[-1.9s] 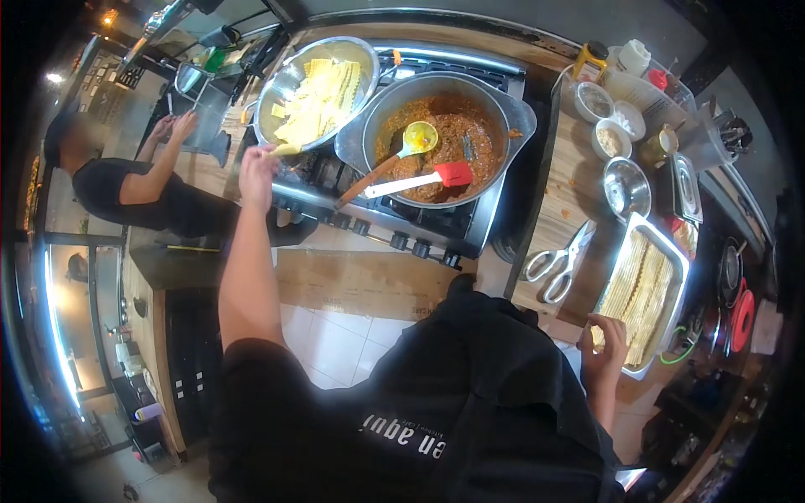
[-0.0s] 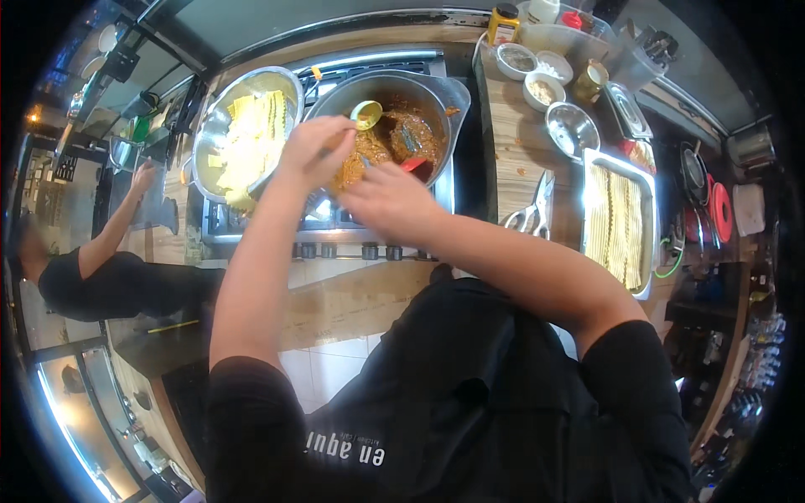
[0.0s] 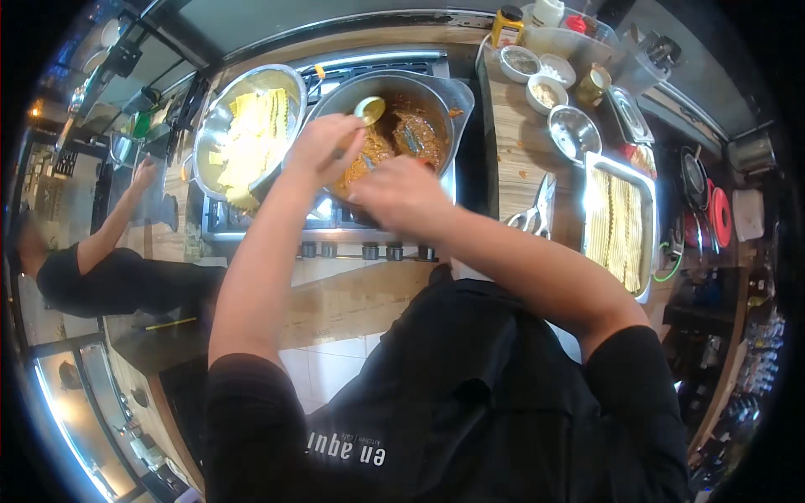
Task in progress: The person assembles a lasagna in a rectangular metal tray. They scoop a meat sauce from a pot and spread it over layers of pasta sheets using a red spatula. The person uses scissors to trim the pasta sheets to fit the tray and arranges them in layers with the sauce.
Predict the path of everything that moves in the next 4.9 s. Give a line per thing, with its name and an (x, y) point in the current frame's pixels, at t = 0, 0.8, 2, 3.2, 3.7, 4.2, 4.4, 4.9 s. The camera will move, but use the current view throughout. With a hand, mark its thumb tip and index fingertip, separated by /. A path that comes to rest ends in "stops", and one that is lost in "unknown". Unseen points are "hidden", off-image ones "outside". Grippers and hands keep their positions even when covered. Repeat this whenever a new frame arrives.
pale green ladle with wooden handle: (355, 123) (336, 125) (347, 168) (297, 172) (291, 163) (321, 133) (422, 143) (523, 203)
red spatula with white handle: (409, 169) hidden (418, 141) (419, 179) (413, 182) (433, 190) stops
left hand: (359, 133)/(363, 125) (334, 151)/(343, 145) (358, 159)/(360, 165) (262, 173)/(274, 170) (257, 163)/(269, 160) (295, 119)/(307, 120) (432, 118)/(437, 125) (592, 215)/(587, 211)
right hand: (369, 199)/(365, 194) (425, 120)/(424, 111) (429, 115)/(431, 119) (431, 219)/(419, 209) (426, 234)/(404, 214) (586, 271)/(589, 257) (639, 284)/(643, 275) (645, 324)/(650, 318)

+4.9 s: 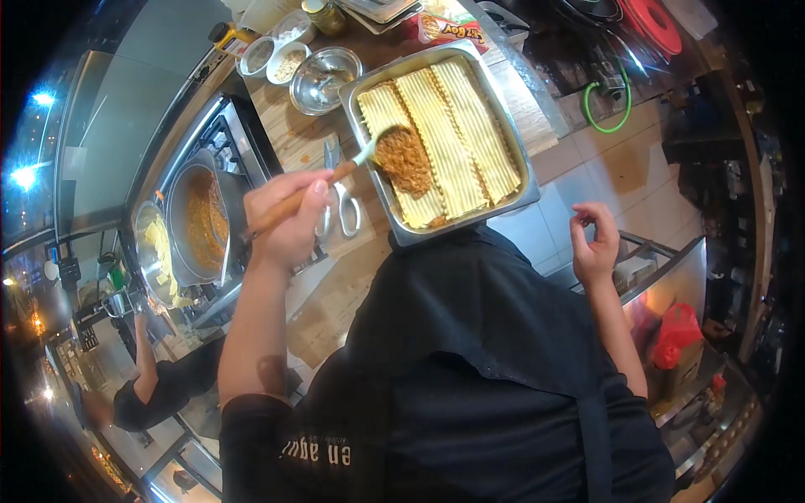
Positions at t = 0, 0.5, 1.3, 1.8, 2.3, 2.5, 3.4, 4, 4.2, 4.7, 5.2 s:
pale green ladle with wooden handle: (330, 179) (342, 119) (411, 143) (326, 143) (172, 265) (197, 257) (175, 264) (387, 185) (441, 163) (316, 116) (183, 276)
red spatula with white handle: (228, 255) hidden hidden hidden (215, 257) (215, 245) (226, 229) (217, 254) stops
left hand: (319, 183)/(326, 175) (312, 125)/(322, 122) (409, 174)/(420, 155) (307, 156)/(314, 147) (174, 260)/(171, 253) (203, 259)/(200, 253) (156, 283)/(163, 273) (366, 198)/(370, 183) (441, 182)/(449, 166) (270, 129)/(288, 124) (171, 277)/(181, 277)
right hand: (576, 218)/(576, 209) (576, 205)/(576, 195) (577, 201)/(575, 191) (504, 207)/(493, 196) (252, 274)/(229, 273) (236, 254)/(222, 254) (253, 250)/(235, 250) (476, 246)/(467, 235) (548, 247)/(542, 241) (548, 246)/(545, 239) (539, 249)/(537, 242)

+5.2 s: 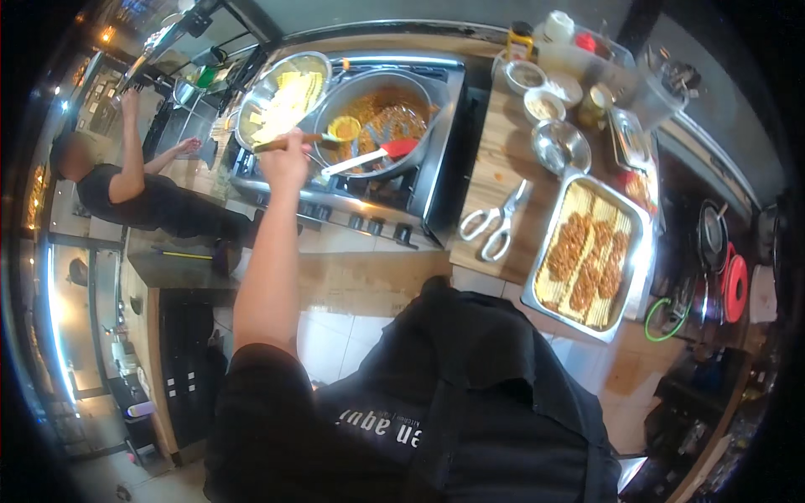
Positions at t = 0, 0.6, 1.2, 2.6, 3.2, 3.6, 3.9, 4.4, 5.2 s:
pale green ladle with wooden handle: (311, 138) (313, 154) stops
red spatula with white handle: (371, 156) (373, 153) (471, 173) (554, 247) (581, 232) (578, 252) (588, 266) (571, 287) (577, 242)
left hand: (301, 128)/(305, 138) (368, 168)/(364, 157) (441, 173)/(440, 163) (549, 215)/(556, 216) (570, 210)/(576, 207) (559, 236)/(562, 231) (568, 260)/(567, 252) (552, 281)/(552, 272) (557, 238)/(554, 232)
right hand: (543, 377)/(544, 372) (525, 378)/(527, 374) (506, 398)/(508, 392) (506, 408)/(511, 403) (470, 407)/(474, 404) (472, 402)/(478, 399) (499, 403)/(502, 397) (524, 403)/(526, 397) (539, 400)/(540, 394)

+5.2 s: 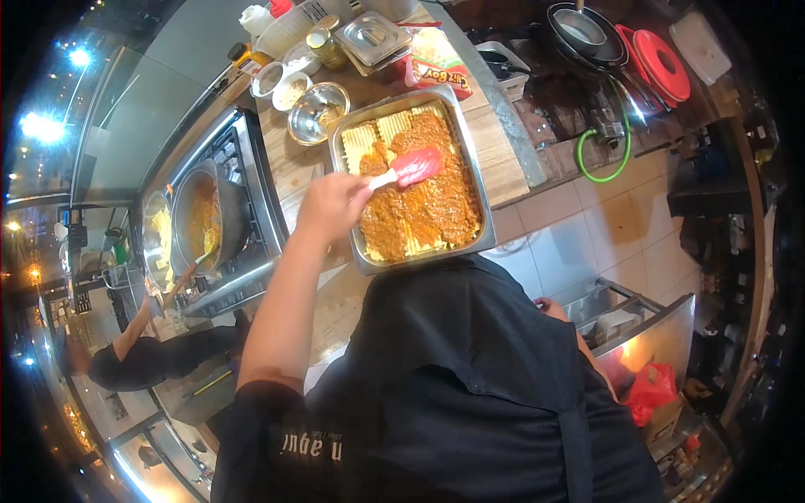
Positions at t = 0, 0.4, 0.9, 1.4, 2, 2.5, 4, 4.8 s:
red spatula with white handle: (391, 176) (362, 148) (356, 226) (345, 115) (363, 106) (350, 175) (342, 114) (317, 133)
left hand: (366, 191)/(364, 187) (340, 164)/(338, 160) (328, 238)/(328, 229) (323, 95)/(328, 95) (354, 83)/(359, 84) (326, 156)/(328, 155) (331, 95)/(334, 96) (287, 142)/(286, 134)
right hand: (533, 312)/(531, 305) (532, 308)/(532, 301) (523, 306)/(523, 301) (535, 305)/(535, 295) (518, 343)/(516, 335) (506, 338)/(508, 330) (478, 352)/(482, 344) (498, 336)/(500, 329)

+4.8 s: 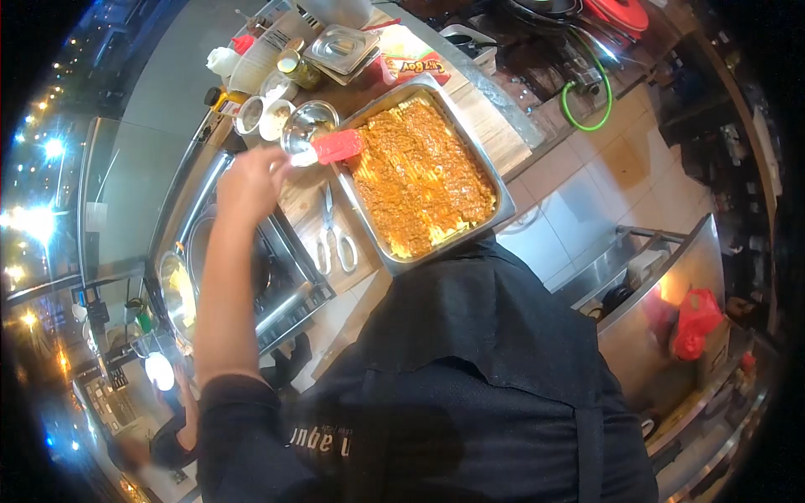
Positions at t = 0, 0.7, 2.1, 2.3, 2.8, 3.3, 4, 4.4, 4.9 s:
red spatula with white handle: (314, 153) (418, 150) (386, 124) (395, 141) (417, 171) (389, 209) (356, 219) (374, 200) (234, 290)
left hand: (288, 169)/(285, 163) (420, 193)/(412, 170) (356, 153)/(365, 138) (373, 162)/(377, 148) (395, 204)/(400, 192) (369, 241)/(373, 229) (344, 257)/(342, 244) (364, 237)/(359, 223) (244, 307)/(241, 297)
right hand: (540, 309)/(541, 301) (566, 263)/(560, 250) (574, 286)/(571, 276) (565, 294)/(562, 283) (564, 283)/(557, 273) (567, 276)/(559, 267) (560, 267)/(557, 257) (555, 248)/(551, 243) (498, 257)/(497, 250)

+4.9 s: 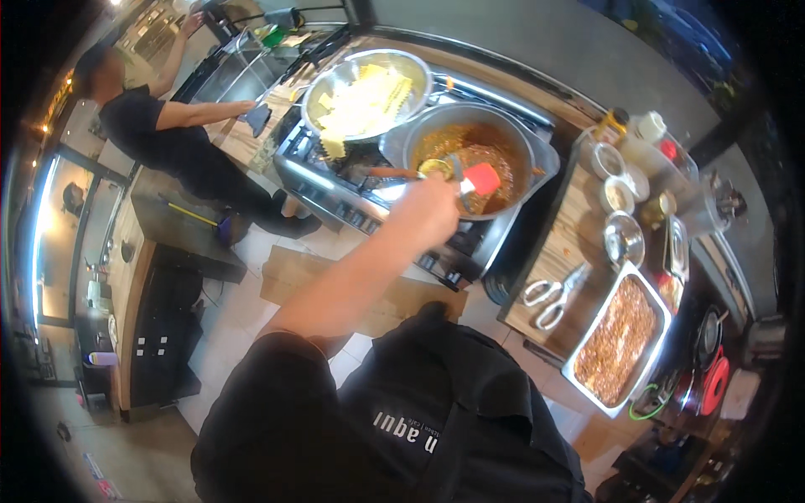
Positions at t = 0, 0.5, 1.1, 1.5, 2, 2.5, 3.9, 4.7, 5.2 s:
long ridged lasagna sheet: hidden (350, 109) (353, 89) (626, 206) (598, 333) (593, 328) (594, 325) (606, 331) (604, 330)
left hand: (450, 207)/(455, 197) (319, 121)/(307, 115) (367, 44)/(370, 48) (620, 195)/(617, 181) (576, 361)/(572, 357) (570, 370)/(571, 347) (572, 352)/(576, 342) (492, 301)/(498, 292) (528, 305)/(534, 278)
right hand: (522, 400)/(524, 395) (499, 406)/(503, 401) (523, 347)/(524, 338) (643, 312)/(593, 283) (630, 308)/(628, 299) (617, 294)/(623, 279) (596, 328)/(618, 299) (573, 377)/(578, 378) (571, 378)/(572, 379)

